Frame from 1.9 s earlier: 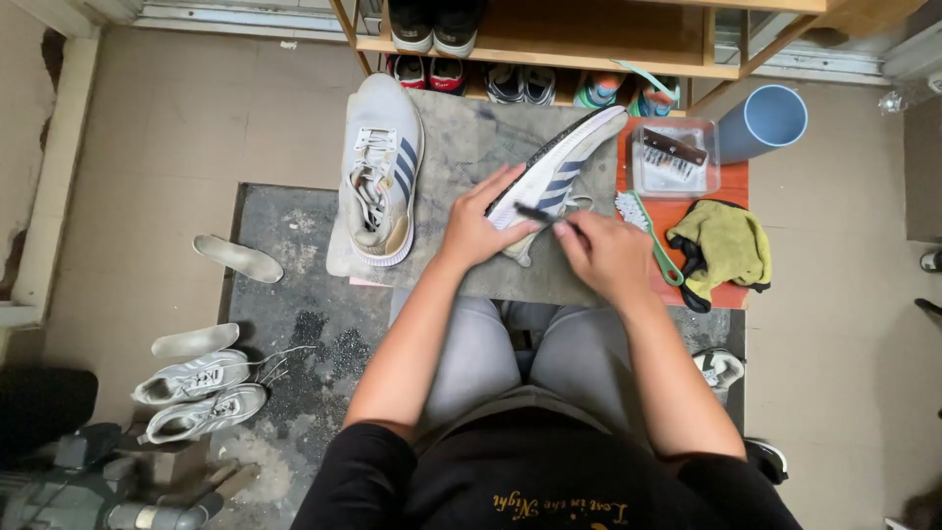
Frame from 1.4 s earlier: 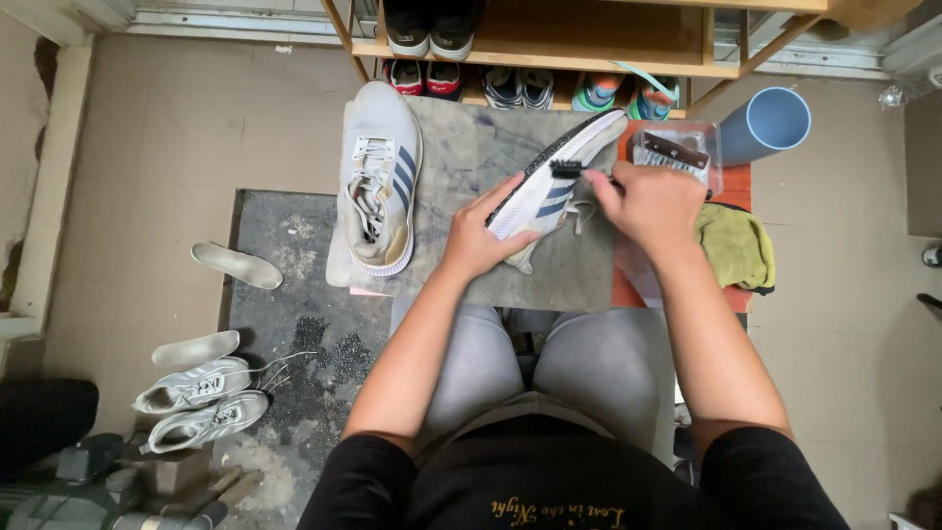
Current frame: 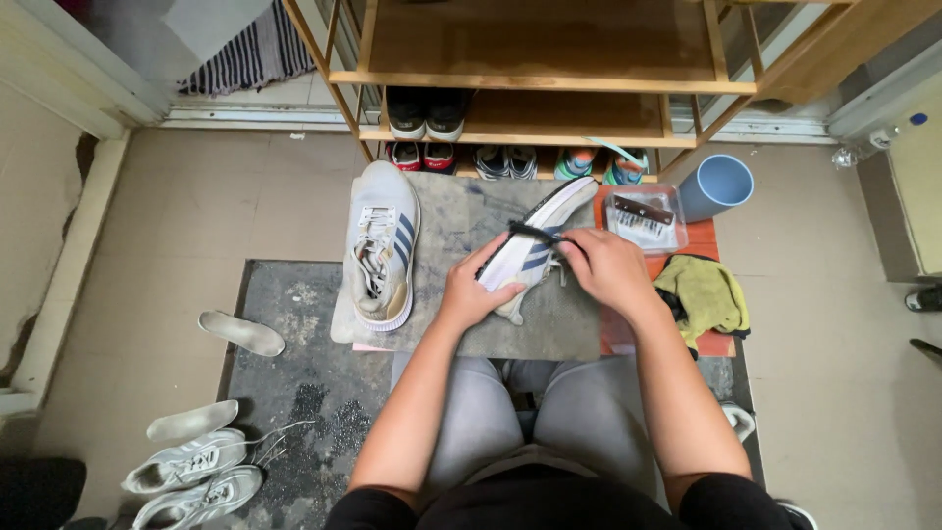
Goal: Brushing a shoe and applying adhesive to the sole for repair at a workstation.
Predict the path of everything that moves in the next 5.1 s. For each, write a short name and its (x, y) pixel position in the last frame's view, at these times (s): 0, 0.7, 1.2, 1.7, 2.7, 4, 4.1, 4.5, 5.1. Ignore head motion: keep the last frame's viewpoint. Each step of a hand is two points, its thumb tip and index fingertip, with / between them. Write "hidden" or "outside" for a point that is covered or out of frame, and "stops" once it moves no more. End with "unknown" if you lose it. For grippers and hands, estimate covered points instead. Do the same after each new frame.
small black brush: (545, 236) (563, 231) (548, 240) (593, 198) (558, 228) (560, 221) (531, 254) (533, 266) (535, 268)
right hand: (562, 248)/(562, 242) (573, 241)/(602, 255) (562, 245)/(585, 257) (604, 212)/(615, 232) (569, 236)/(589, 251) (571, 225)/(604, 235) (540, 260)/(574, 264) (542, 270)/(580, 268) (544, 272)/(581, 271)

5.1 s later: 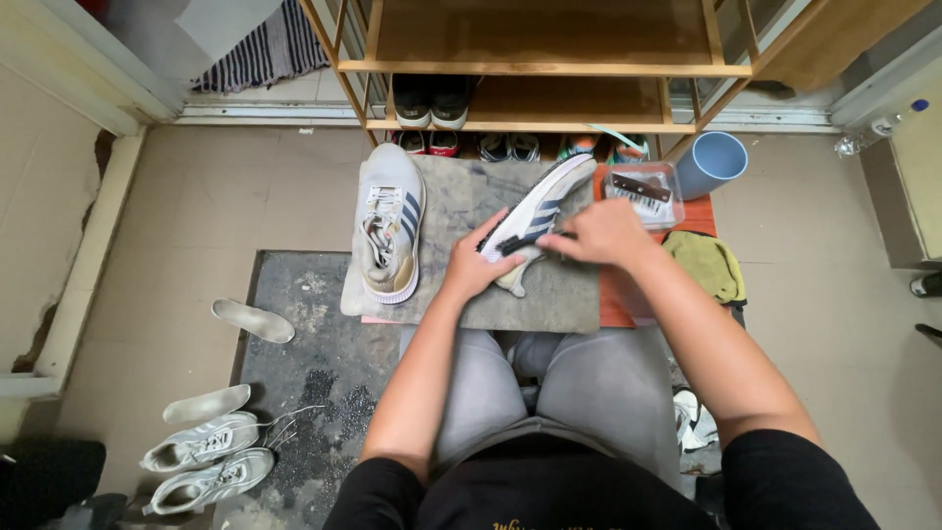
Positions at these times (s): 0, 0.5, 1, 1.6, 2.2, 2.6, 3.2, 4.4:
small black brush: (536, 240) (537, 235) (572, 195) (539, 228) (526, 229) (541, 212) (659, 210) (549, 216)
right hand: (544, 243)/(581, 244) (546, 241)/(579, 250) (582, 204)/(602, 216) (529, 230)/(556, 213) (507, 234)/(542, 215) (527, 214)/(564, 202) (670, 206)/(692, 209) (559, 208)/(577, 206)

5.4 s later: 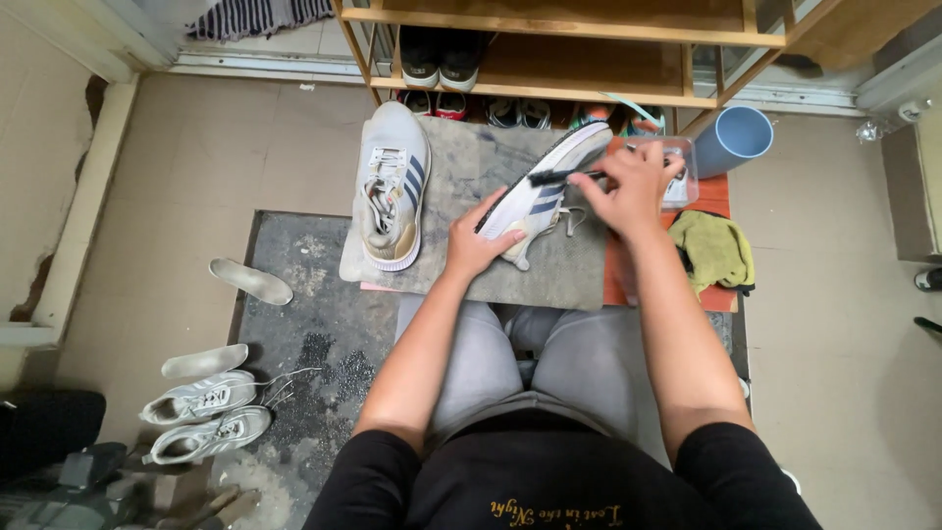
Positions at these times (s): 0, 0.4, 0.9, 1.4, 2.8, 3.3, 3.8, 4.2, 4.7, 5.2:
small black brush: (568, 177) (531, 215) (571, 177) (540, 209) (619, 145) (605, 153) (597, 156) (582, 166) (612, 139) (570, 175)
right hand: (575, 176)/(594, 175) (532, 211)/(555, 207) (578, 178)/(598, 180) (544, 207)/(565, 207) (620, 149)/(638, 159) (610, 154)/(626, 165) (603, 159)/(616, 168) (591, 165)/(610, 178) (620, 141)/(635, 153) (577, 170)/(598, 178)

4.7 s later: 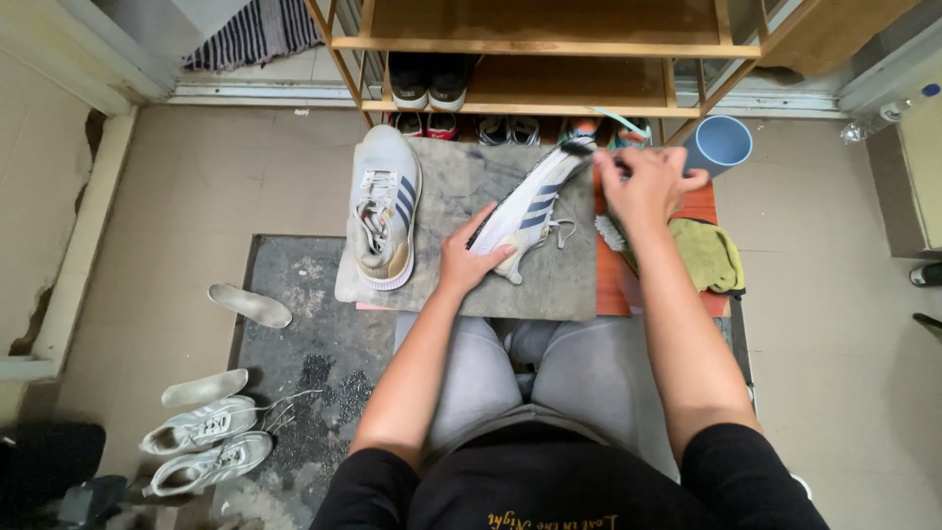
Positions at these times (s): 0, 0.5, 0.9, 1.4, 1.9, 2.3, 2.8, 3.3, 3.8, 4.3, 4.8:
small black brush: (596, 155) (557, 191) (569, 182) (514, 250) (537, 212) (508, 244) (541, 210) (515, 247) (535, 223) (578, 176) (575, 182)
right hand: (603, 157)/(619, 167) (563, 186)/(584, 192) (573, 186)/(601, 203) (518, 255)/(546, 258) (538, 212)/(565, 212) (508, 247)/(538, 243) (539, 216)/(573, 221) (513, 253)/(543, 247) (533, 227)/(559, 234) (578, 179)/(606, 201) (570, 186)/(597, 204)

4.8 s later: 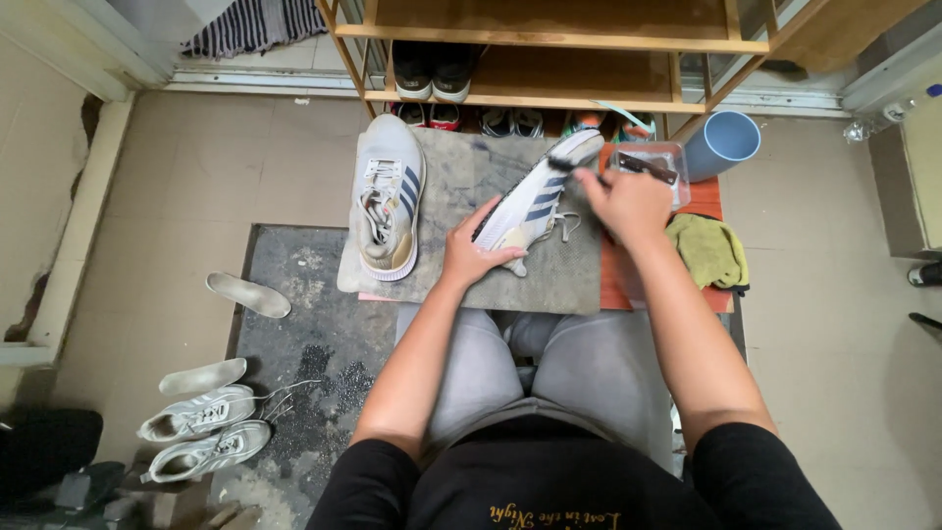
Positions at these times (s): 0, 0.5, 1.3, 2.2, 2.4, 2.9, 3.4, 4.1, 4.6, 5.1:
small black brush: (581, 172) (589, 162) (617, 139) (682, 206) (671, 206) (647, 203) (640, 190) (510, 239) (510, 235) (510, 218)
left hand: (523, 255)/(496, 198) (523, 254)/(496, 196) (520, 246)/(496, 197) (506, 249)/(512, 228) (515, 264)/(501, 218) (508, 258)/(486, 194) (513, 262)/(473, 186) stops
right hand: (576, 176)/(603, 195) (585, 167)/(602, 190) (617, 140)/(626, 163) (661, 237)/(665, 228) (659, 229)/(663, 218) (657, 218)/(661, 218) (658, 207)/(658, 204) (526, 251)/(521, 238) (524, 247)/(519, 231) (527, 232)/(523, 217)

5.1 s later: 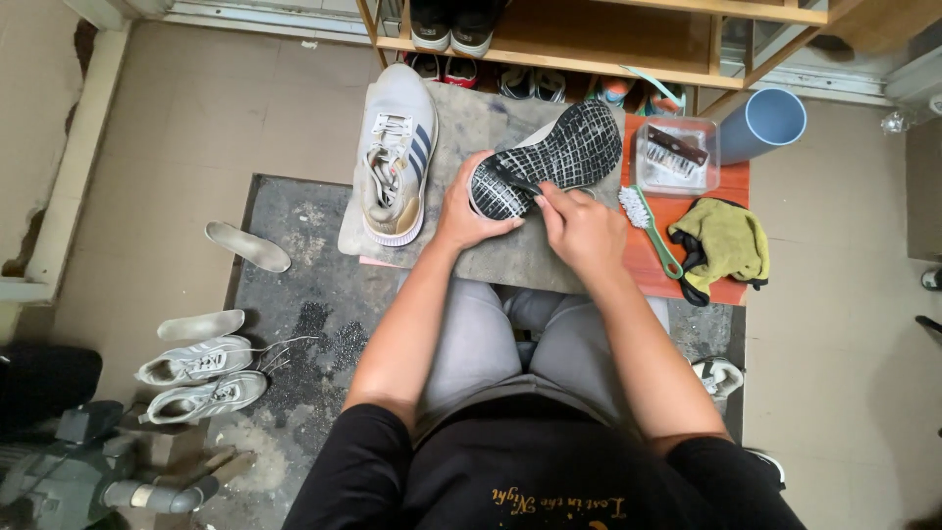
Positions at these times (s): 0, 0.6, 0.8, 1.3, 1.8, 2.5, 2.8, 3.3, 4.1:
small black brush: (527, 188) (546, 196) (551, 197) (557, 206) (563, 207) (550, 183) (552, 184) (545, 183) (561, 207)
right hand: (544, 204)/(541, 188) (565, 215)/(565, 202) (567, 214)/(567, 201) (575, 226)/(576, 212) (582, 226)/(583, 212) (565, 201)/(567, 188) (566, 203)/(568, 189) (558, 198)/(561, 182) (575, 225)/(578, 213)

